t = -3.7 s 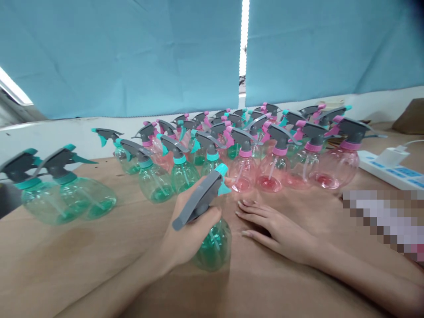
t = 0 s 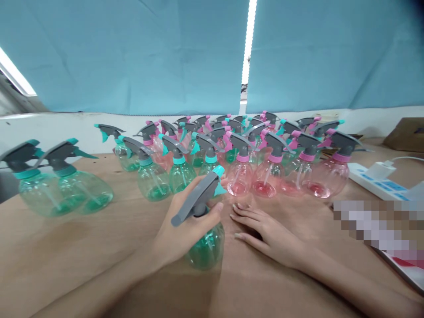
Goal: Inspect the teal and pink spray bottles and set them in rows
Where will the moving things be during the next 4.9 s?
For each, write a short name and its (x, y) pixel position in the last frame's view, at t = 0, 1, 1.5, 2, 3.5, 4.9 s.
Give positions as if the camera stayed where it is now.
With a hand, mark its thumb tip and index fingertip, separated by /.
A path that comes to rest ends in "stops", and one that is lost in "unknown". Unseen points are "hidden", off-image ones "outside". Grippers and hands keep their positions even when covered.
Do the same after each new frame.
teal spray bottle: (205, 226) (200, 230) (141, 235) (92, 208) (111, 184) (117, 178)
teal spray bottle: (150, 172) (150, 172) (150, 172) (150, 172) (153, 179) (173, 228)
left hand: (221, 204)/(219, 192) (215, 246)/(206, 210) (157, 248)/(151, 212) (109, 215)/(100, 194) (124, 190)/(106, 178) (185, 207)/(191, 188)
right hand: (237, 238)/(229, 215) (236, 235)/(229, 218) (189, 208)/(187, 205) (143, 189)/(155, 167) (133, 185)/(163, 166) (145, 281)/(192, 221)

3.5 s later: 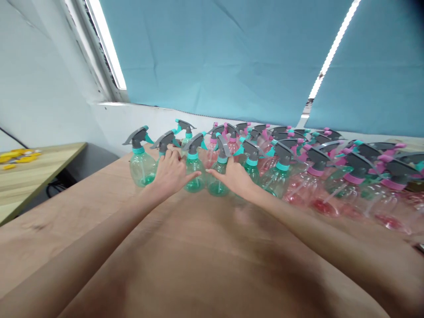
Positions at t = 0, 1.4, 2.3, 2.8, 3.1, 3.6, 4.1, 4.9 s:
teal spray bottle: (221, 169) (263, 213) (299, 220) (301, 221) (303, 221) (300, 218) stops
left hand: (200, 173)/(185, 160) (281, 198)/(288, 183) (315, 209)/(311, 206) (313, 208)/(315, 207) (320, 211)/(322, 206) (315, 203)/(317, 194) (316, 204)/(316, 195) (317, 204)/(314, 199)
right hand: (208, 171)/(228, 160) (249, 250)/(271, 213) (301, 245)/(289, 215) stops

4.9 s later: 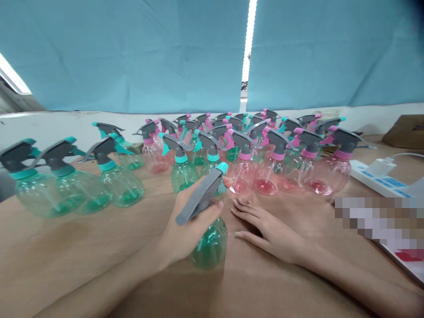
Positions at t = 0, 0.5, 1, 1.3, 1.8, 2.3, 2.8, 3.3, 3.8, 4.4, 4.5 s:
left hand: (222, 203)/(222, 197) (220, 203)/(228, 191) (218, 209)/(220, 209) (217, 208)/(221, 204) (218, 204)/(226, 193) (220, 204)/(228, 191) (220, 204)/(229, 189) (219, 205)/(226, 192) (218, 209)/(220, 204) (214, 209)/(229, 189) (215, 208)/(231, 185)

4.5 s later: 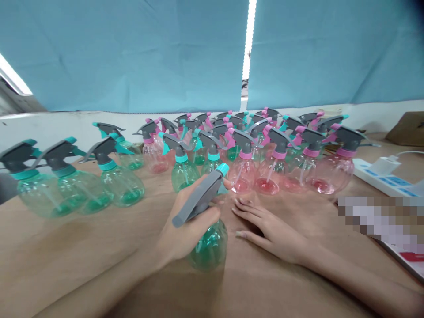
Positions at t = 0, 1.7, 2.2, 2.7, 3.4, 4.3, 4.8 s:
left hand: (216, 208)/(232, 185) (219, 209)/(228, 196) unknown

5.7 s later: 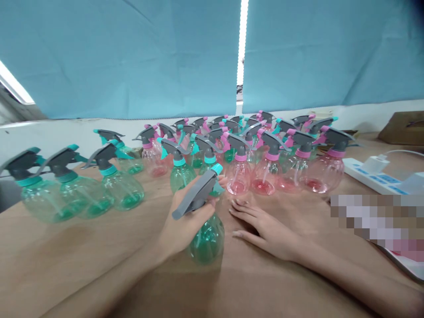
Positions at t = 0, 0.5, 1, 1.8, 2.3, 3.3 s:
teal spray bottle: (204, 221) (206, 217) (181, 216) (147, 216) (149, 190) (150, 180)
teal spray bottle: (182, 170) (182, 170) (182, 170) (182, 170) (182, 170) (181, 181)
right hand: (236, 237)/(228, 210) (236, 237)/(229, 210) (234, 235)/(229, 210) (193, 200)/(193, 191) (177, 183)/(188, 162) (165, 189)/(187, 171)

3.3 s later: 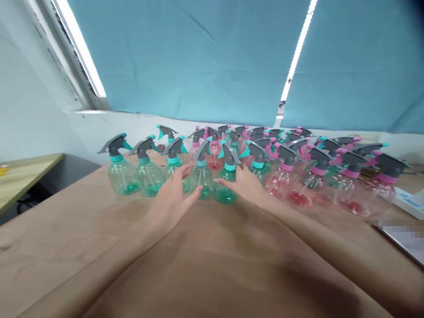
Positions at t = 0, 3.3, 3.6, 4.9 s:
teal spray bottle: (228, 176) (273, 215) stops
left hand: (200, 185)/(191, 167) (278, 202)/(280, 205) (282, 202)/(280, 201) (283, 202)/(280, 201)
right hand: (216, 179)/(232, 168) (282, 238)/(268, 214) stops

